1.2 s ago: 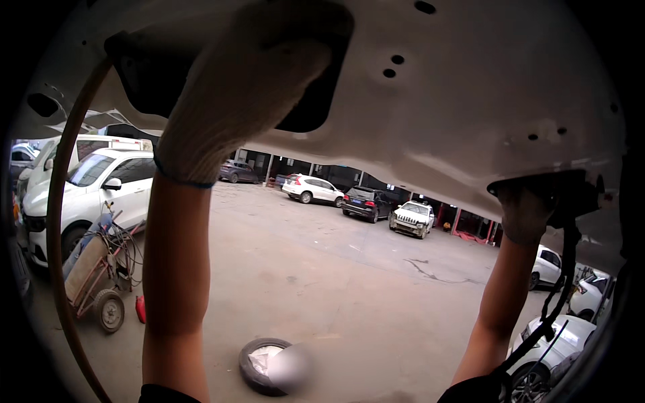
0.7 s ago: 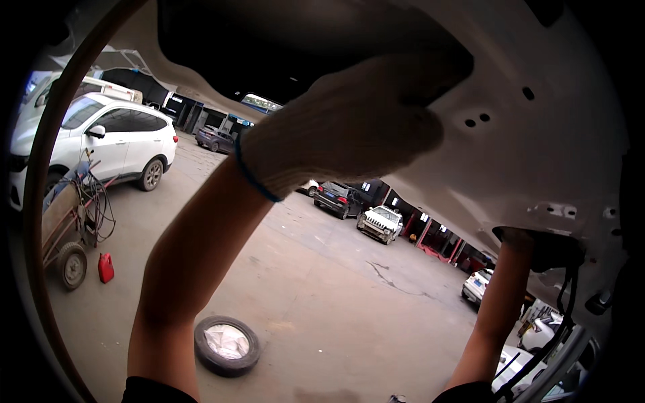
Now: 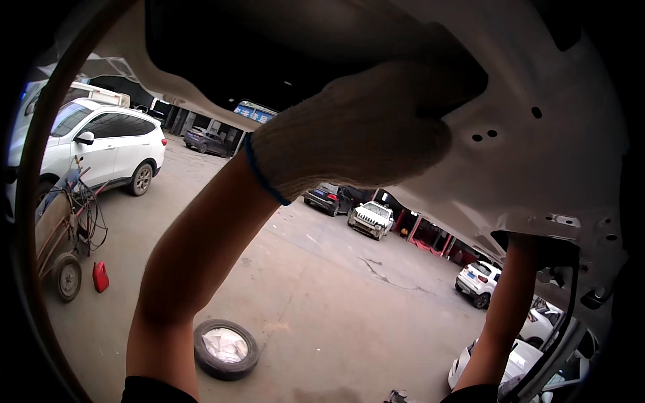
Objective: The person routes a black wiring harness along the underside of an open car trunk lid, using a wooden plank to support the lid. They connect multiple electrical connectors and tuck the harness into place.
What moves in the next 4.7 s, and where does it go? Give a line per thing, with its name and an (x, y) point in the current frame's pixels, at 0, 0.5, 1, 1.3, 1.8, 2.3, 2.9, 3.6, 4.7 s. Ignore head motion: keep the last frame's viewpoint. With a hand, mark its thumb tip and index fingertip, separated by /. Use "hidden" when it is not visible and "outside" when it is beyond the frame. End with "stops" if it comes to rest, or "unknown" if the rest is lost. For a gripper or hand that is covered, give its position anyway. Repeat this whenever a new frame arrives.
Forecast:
black wiring harness: (571, 294) (576, 303) (570, 297) (555, 309) (521, 342) (530, 325) (464, 347) (498, 320) (490, 301)
left hand: (437, 128)/(446, 104) (448, 141)/(433, 124) (365, 112)/(377, 102) (357, 137)/(370, 122) (317, 115)/(321, 102) (389, 46)/(422, 89) (508, 266)/(507, 258) (497, 274)/(507, 241) (366, 111)/(385, 90)
right hand: (543, 188)/(537, 178) (538, 183)/(531, 161) (543, 200)/(540, 169) (520, 260)/(530, 223) (523, 310)/(542, 290) (516, 337)/(537, 322) (441, 357)/(459, 343) (499, 281)/(488, 281) (482, 235)/(490, 223)

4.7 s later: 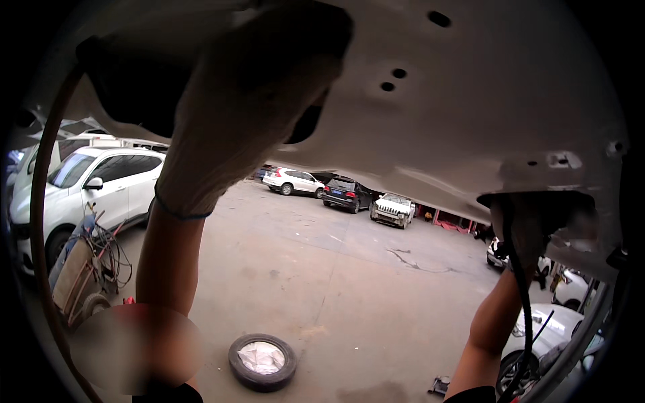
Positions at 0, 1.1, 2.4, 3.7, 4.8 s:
black wiring harness: (515, 262) (494, 240) (438, 282) (523, 282) (522, 300)
left hand: (304, 72)/(319, 46) (134, 190)/(131, 160) (264, 112)/(283, 80) (264, 114)/(266, 97) (144, 147)/(145, 115)
right hand: (494, 191)/(500, 176) (553, 294)/(561, 260) (402, 217)/(455, 211) (501, 173)/(504, 169) (518, 240)/(522, 211)

